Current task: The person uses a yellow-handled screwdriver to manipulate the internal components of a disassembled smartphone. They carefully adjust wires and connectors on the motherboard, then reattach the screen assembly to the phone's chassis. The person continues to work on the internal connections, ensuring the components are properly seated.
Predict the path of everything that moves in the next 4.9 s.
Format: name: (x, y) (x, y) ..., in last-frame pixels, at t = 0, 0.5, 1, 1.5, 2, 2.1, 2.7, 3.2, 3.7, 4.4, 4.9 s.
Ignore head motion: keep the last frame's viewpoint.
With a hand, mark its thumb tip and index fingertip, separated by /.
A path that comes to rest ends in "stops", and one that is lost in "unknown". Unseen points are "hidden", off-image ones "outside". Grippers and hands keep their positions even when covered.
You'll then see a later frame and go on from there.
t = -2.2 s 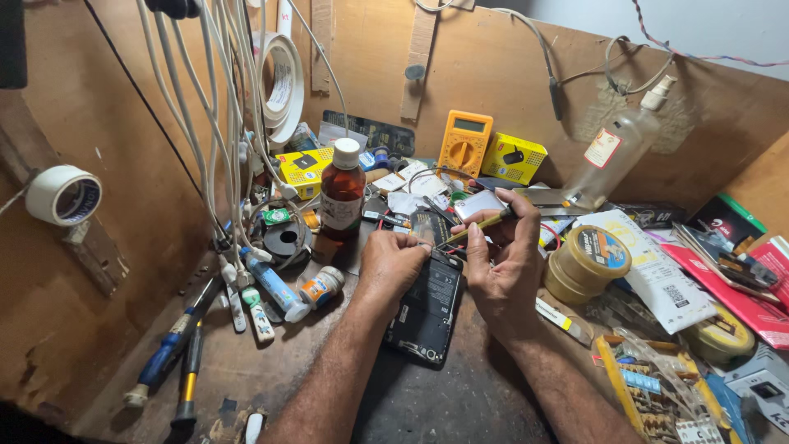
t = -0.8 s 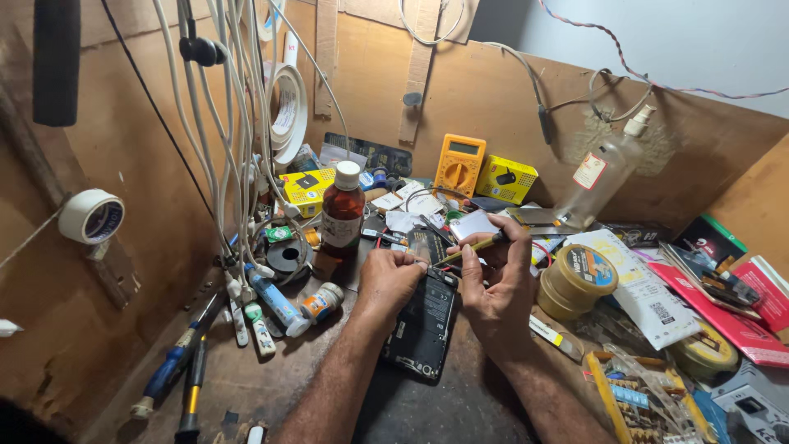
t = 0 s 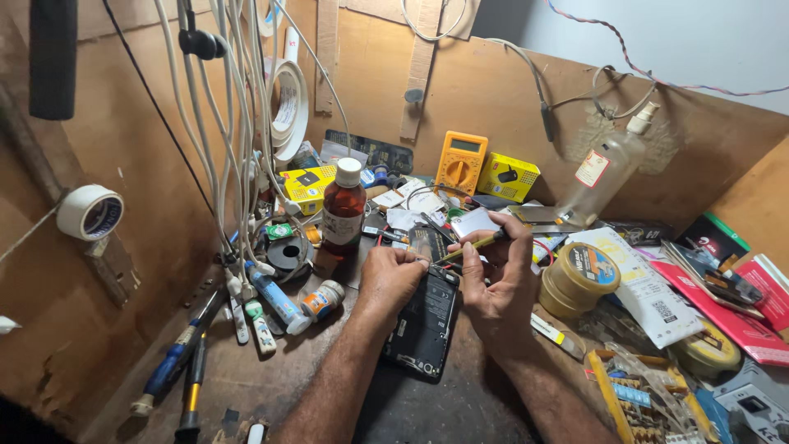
right hand: (466, 247)/(491, 213) (466, 247)/(489, 216) (451, 237)/(480, 230) (448, 243)/(463, 223) (444, 239)/(467, 217) (445, 245)/(459, 212) (443, 238)/(474, 217) (447, 246)/(465, 215) (450, 243)/(468, 216) (453, 239)/(479, 223) (448, 240)/(476, 224)

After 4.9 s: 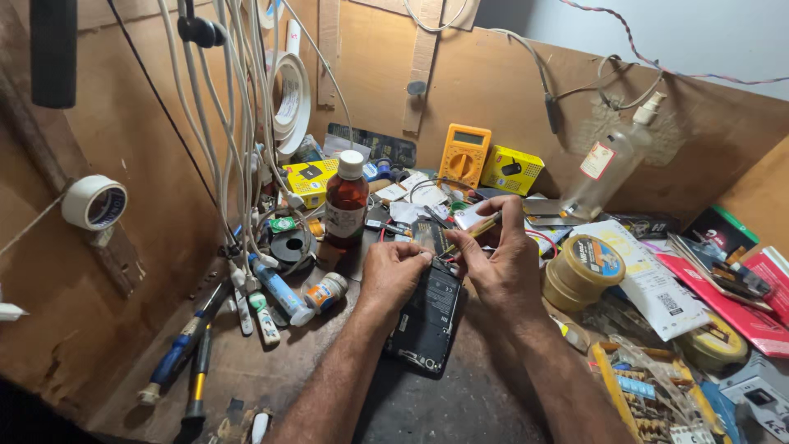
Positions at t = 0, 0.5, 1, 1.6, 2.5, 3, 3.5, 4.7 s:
yellow-handled precision screwdriver: (475, 233) (537, 229) (495, 270) (486, 264) (495, 267) (494, 269) (487, 273) (448, 257)
left hand: (430, 257)/(433, 259) (430, 255)/(433, 259) (429, 272)/(422, 255) stops
right hand: (453, 233)/(481, 216) (528, 221)/(545, 194) (473, 280)/(480, 275) (472, 267)/(484, 266) (476, 272)/(482, 267) (472, 268)/(486, 267) (469, 278)/(476, 272) (434, 263)/(440, 260)

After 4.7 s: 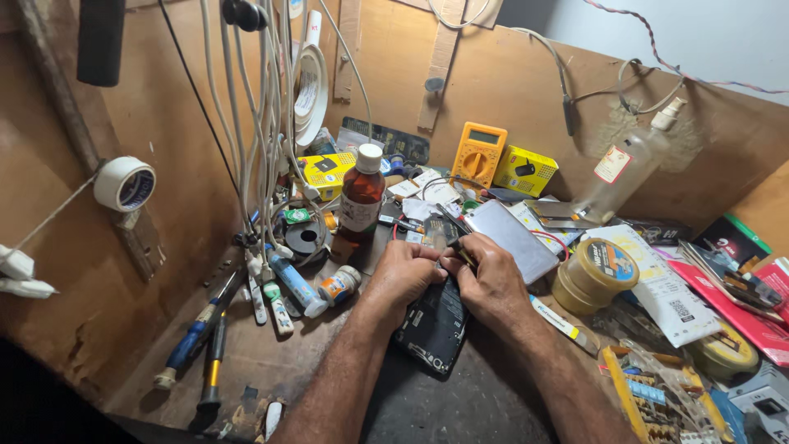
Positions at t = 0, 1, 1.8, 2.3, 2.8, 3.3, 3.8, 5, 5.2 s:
yellow-handled precision screwdriver: (465, 255) (512, 235) (499, 238) (497, 239) (494, 238) (481, 235) (481, 228) stops
right hand: (451, 261)/(457, 258) (516, 211)/(506, 207) (488, 235)/(526, 197) (482, 239)/(509, 202) (478, 241)/(503, 204) (464, 243)/(481, 211) (458, 234)/(485, 207) (462, 236)/(478, 196) (460, 235)/(481, 205)

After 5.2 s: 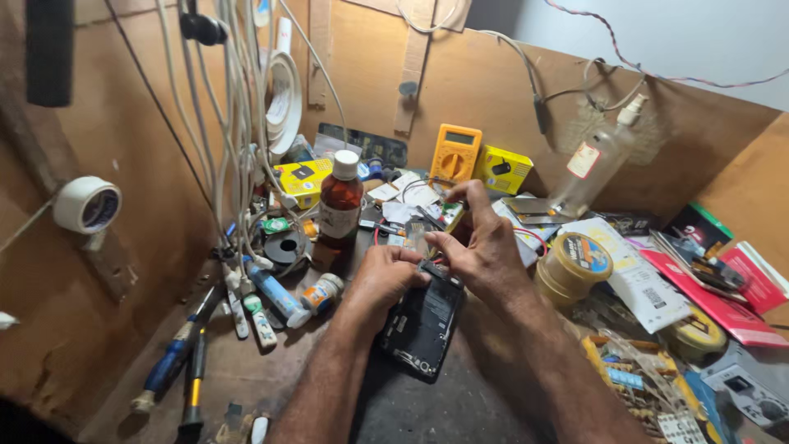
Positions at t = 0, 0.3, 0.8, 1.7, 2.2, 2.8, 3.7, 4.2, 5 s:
black disassembled smartphone: (423, 319) (421, 319) (420, 318) (418, 320) (418, 315) (432, 296) (441, 299) (430, 324) (437, 321)
yellow-handled precision screwdriver: (452, 226) (451, 226) (452, 224) (452, 230) (459, 228) (519, 249) (488, 276) (487, 282) (462, 252)
left hand: (427, 277)/(425, 263) (425, 278)/(429, 264) (425, 276)/(423, 259) (424, 278)/(420, 262) (427, 277)/(422, 261) (425, 256)/(423, 228) (426, 249)/(426, 243) (427, 273)/(429, 265) (426, 269)/(427, 263)
right hand: (434, 237)/(452, 205) (434, 239)/(447, 201) (429, 235)/(451, 205) (426, 236)/(456, 211) (432, 235)/(461, 212) (505, 239)/(502, 242) (462, 277)/(479, 300) (460, 291)/(468, 285) (438, 252)/(437, 257)

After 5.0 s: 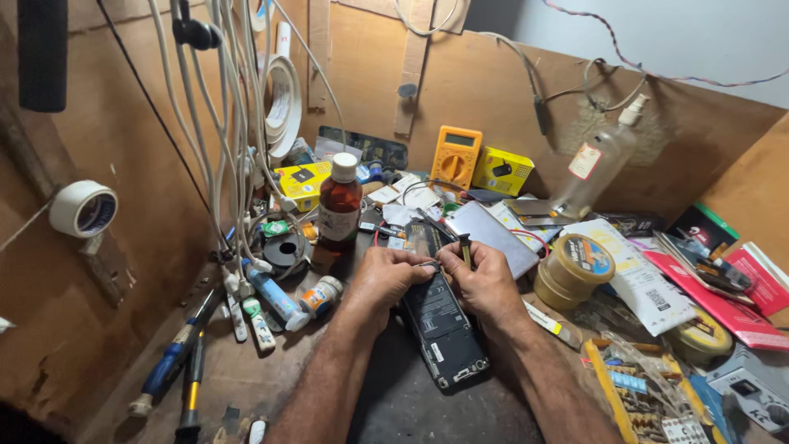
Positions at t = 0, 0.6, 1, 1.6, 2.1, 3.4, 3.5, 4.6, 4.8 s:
yellow-handled precision screwdriver: (466, 254) (464, 257) (470, 255) (499, 236) (478, 241) (466, 244) (465, 244) stops
right hand: (443, 254)/(441, 259) (439, 256)/(436, 262) (447, 254)/(440, 257) (489, 230)/(495, 220) (463, 241)/(512, 195) (454, 244)/(482, 208) (451, 245)/(476, 210) (453, 240)/(473, 220) (447, 240)/(467, 221)

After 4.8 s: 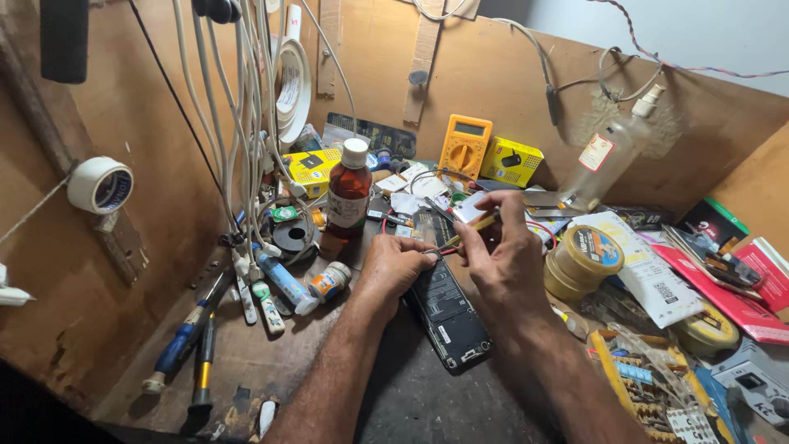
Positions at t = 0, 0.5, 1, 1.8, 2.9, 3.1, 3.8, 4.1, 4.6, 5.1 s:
black disassembled smartphone: (446, 310) (447, 311) (448, 310) (446, 311) (444, 309) (447, 309) (444, 307) (448, 311) (461, 295) (456, 244)
yellow-handled precision screwdriver: (472, 231) (464, 218) (465, 217) (465, 220) (465, 217) (465, 215) (475, 218) (530, 255) (500, 272) (516, 278)
left hand: (435, 258)/(436, 251) (436, 258)/(438, 251) (436, 259)/(438, 251) (434, 260)/(437, 253) (435, 258)/(438, 252) (434, 259)/(436, 254) (434, 261)/(435, 254) (440, 258)/(440, 254) (453, 239)/(443, 246) (413, 204)/(414, 210)
right hand: (460, 227)/(480, 208) (449, 218)/(468, 198) (450, 213)/(472, 195) (449, 220)/(475, 196) (448, 220)/(470, 192) (448, 223)/(468, 188) (449, 220)/(479, 201) (517, 244)/(546, 236) (506, 272)/(517, 268) (498, 284)/(504, 271)

